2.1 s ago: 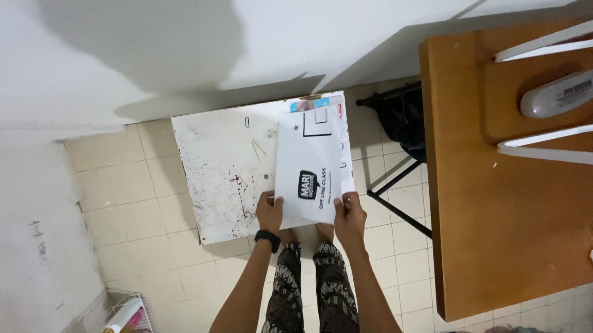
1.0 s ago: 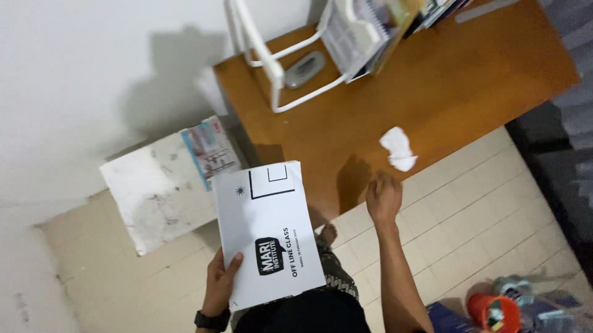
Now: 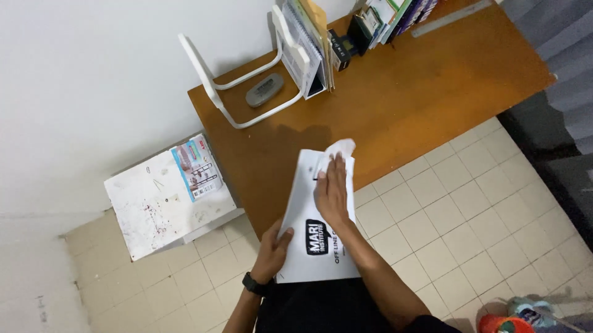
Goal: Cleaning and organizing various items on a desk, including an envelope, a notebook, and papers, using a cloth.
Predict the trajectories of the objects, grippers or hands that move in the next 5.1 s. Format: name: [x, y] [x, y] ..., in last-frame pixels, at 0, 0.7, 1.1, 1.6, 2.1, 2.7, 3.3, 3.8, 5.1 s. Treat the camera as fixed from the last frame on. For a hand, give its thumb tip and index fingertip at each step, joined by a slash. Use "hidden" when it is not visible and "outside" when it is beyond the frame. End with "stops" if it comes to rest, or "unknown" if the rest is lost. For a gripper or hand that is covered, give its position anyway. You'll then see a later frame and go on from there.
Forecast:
white MARI Institute booklet: [315, 218] [375, 176] [413, 180] [407, 153] [389, 182] [399, 216] [390, 212] [384, 189] [374, 135]
white wiping cloth: [340, 154] [399, 177] [433, 143] [400, 175] [383, 180] [383, 192] [384, 160] [391, 161] [370, 172]
left hand: [292, 227]/[297, 217] [361, 195]/[351, 183] [398, 193]/[396, 179] [401, 186]/[381, 168] [371, 193]/[379, 177] [394, 227]/[389, 198] [397, 220]/[385, 202] [397, 204]/[385, 178] [362, 154]/[356, 140]
right hand: [321, 177]/[328, 159] [397, 209]/[389, 184] [433, 157]/[426, 148] [425, 202]/[413, 183] [399, 203]/[394, 180] [410, 180]/[402, 172] [401, 172]/[385, 159] [391, 165]/[378, 163] [389, 179]/[382, 161]

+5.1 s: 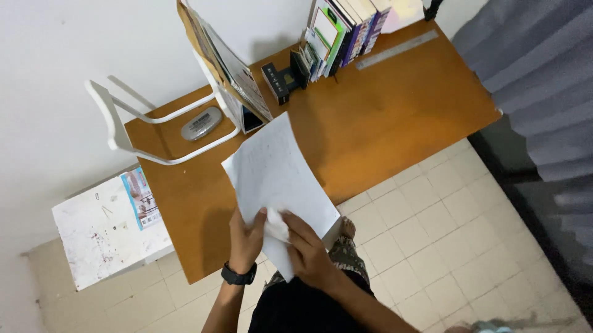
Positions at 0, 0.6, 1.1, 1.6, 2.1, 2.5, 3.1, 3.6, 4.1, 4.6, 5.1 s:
white MARI Institute booklet: [278, 190] [318, 171] [317, 188] [327, 188] [315, 189] [303, 130] [244, 89] [240, 71] [239, 78] stops
white wiping cloth: [277, 225] [344, 178] [346, 159] [369, 148] [358, 164] [342, 165] stops
left hand: [263, 211]/[260, 194] [316, 187]/[301, 176] [314, 200]/[296, 190] [302, 205]/[311, 205] [296, 207]/[300, 215] [296, 162]/[299, 184] [280, 91]/[271, 89] [272, 79]/[264, 77] [262, 87]/[253, 90] [272, 95]/[253, 101] [279, 107]/[256, 108]
right hand: [290, 236]/[283, 218] [363, 197]/[352, 186] [362, 180]/[354, 153] [355, 168]/[357, 166] [345, 161]/[346, 151] [318, 197]/[323, 163] [293, 128]/[290, 98] [278, 124]/[276, 101] [272, 116]/[271, 100] [266, 111]/[267, 100] [265, 112]/[264, 104]

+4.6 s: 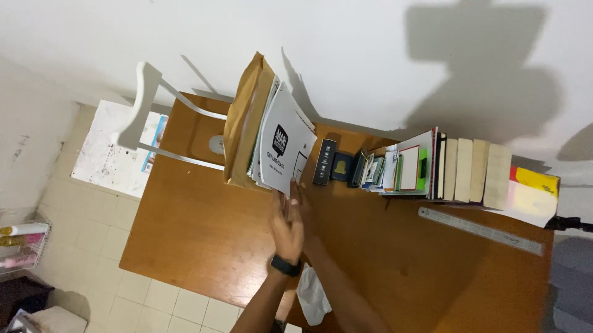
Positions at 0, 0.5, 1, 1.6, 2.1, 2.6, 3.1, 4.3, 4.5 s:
white MARI Institute booklet: [285, 143] [287, 143] [300, 139] stops
blue and pink DIY shoe rack leaflet: [155, 143] [155, 143] [155, 143] [155, 143] [155, 143] [155, 143] [157, 136] [105, 170] [65, 194]
left hand: [292, 199]/[274, 185] [292, 211]/[272, 192] [241, 267]/[248, 253] outside outside/[93, 329] [89, 225]/[98, 222] [154, 164]/[158, 151] [110, 169]/[119, 170] [71, 191]/[85, 189]
right hand: [287, 192]/[302, 177] [286, 192]/[296, 178] [280, 244]/[285, 226] outside/[144, 324] [82, 294]/[88, 287] [97, 200]/[105, 198] [170, 152]/[188, 153] [124, 186]/[127, 187] [100, 214]/[106, 215]

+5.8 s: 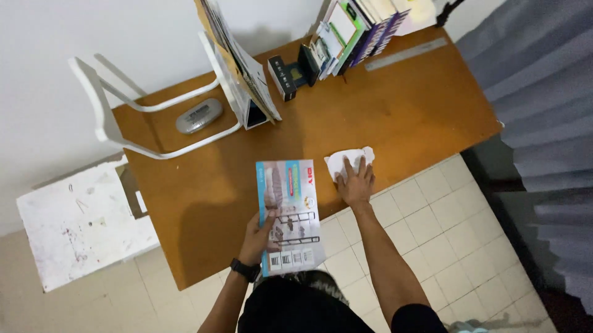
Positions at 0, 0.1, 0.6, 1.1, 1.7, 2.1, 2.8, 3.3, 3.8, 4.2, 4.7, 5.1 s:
white wiping cloth: [348, 162] [348, 163] [335, 142] [348, 177] [362, 196] [360, 197] [360, 114] [334, 198] [354, 157] [333, 206] [328, 212] [335, 171]
blue and pink DIY shoe rack leaflet: [290, 216] [298, 204] [342, 186] [379, 180] [375, 171] [364, 155] [377, 177] [349, 193] [364, 206] [336, 199] [300, 198] [304, 213]
left hand: [273, 210]/[280, 219] [282, 197]/[289, 204] [327, 183]/[329, 184] [358, 188]/[363, 182] [353, 173]/[347, 167] [338, 162]/[334, 154] [349, 174]/[348, 165] [327, 200]/[325, 187] [334, 201]/[331, 188] [312, 203]/[307, 192] [283, 201]/[277, 189] [286, 214]/[289, 198]
right hand: [338, 175]/[345, 160] [343, 173]/[345, 161] [344, 164]/[334, 150] [370, 186]/[356, 174] [391, 199]/[374, 194] [390, 207]/[369, 206] [387, 153]/[364, 132] [363, 215]/[343, 207] [371, 175]/[360, 165] [357, 218]/[340, 211] [345, 223]/[331, 217] [340, 176]/[336, 169]

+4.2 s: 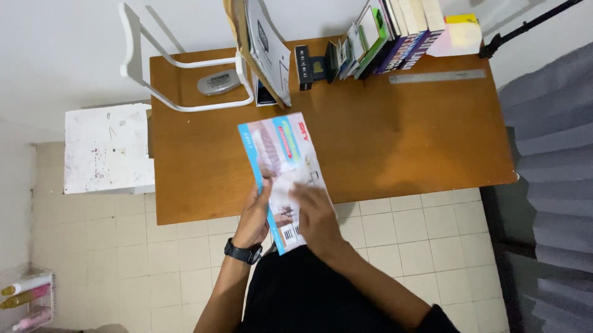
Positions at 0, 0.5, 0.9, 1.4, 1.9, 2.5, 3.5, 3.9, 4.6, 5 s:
white wiping cloth: [287, 188] [288, 195] [317, 165] [306, 196] [294, 229] [329, 172] [334, 152] stops
blue and pink DIY shoe rack leaflet: [286, 180] [256, 170] [255, 184] [268, 196] [255, 165] [274, 142] [269, 49] [273, 51] [269, 61] [272, 61]
left hand: [264, 177]/[270, 168] [238, 166]/[243, 157] [236, 178]/[247, 166] [243, 179]/[255, 177] [232, 162]/[235, 173] [259, 144]/[262, 155] [287, 69]/[289, 76] [285, 66]/[282, 70] [297, 79]/[280, 80] [303, 94]/[290, 88]
right hand: [302, 204]/[287, 192] [297, 209]/[285, 198] [317, 169]/[317, 162] [317, 154]/[285, 156] [293, 197]/[283, 197] [325, 168]/[327, 170] [298, 91]/[297, 77] [288, 88]/[289, 77] [284, 102]/[286, 87] [289, 102]/[291, 92]

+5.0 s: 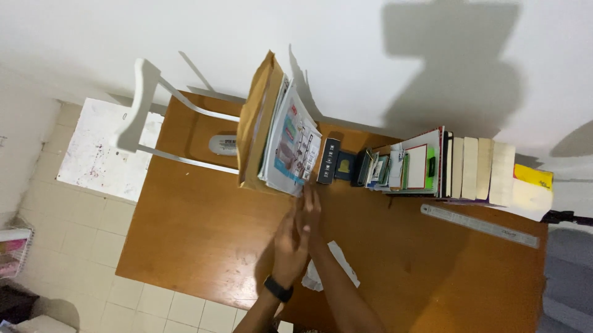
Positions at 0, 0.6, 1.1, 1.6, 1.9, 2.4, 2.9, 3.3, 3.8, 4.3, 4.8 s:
brown and white envelopes: [161, 151] [161, 151] [161, 151] [161, 151] [161, 151] [161, 151] [171, 157] [103, 160] [77, 231] [189, 316] [244, 311]
left hand: [306, 227]/[297, 205] [190, 327]/[196, 317] outside [70, 260]/[79, 254] [104, 199]/[113, 193] [151, 174]/[159, 162] [156, 181]/[166, 172] [94, 164]/[106, 165] [77, 224]/[98, 222] [192, 303]/[203, 294] [243, 291]/[259, 284]
right hand: [299, 196]/[306, 182] [219, 302]/[219, 295] [111, 319]/[115, 311] [70, 241]/[72, 242] [126, 185]/[134, 182] [167, 161]/[184, 162] [175, 176]/[179, 175] [109, 182]/[114, 184] [138, 259]/[141, 254] [284, 306]/[287, 311] [328, 272]/[331, 262]

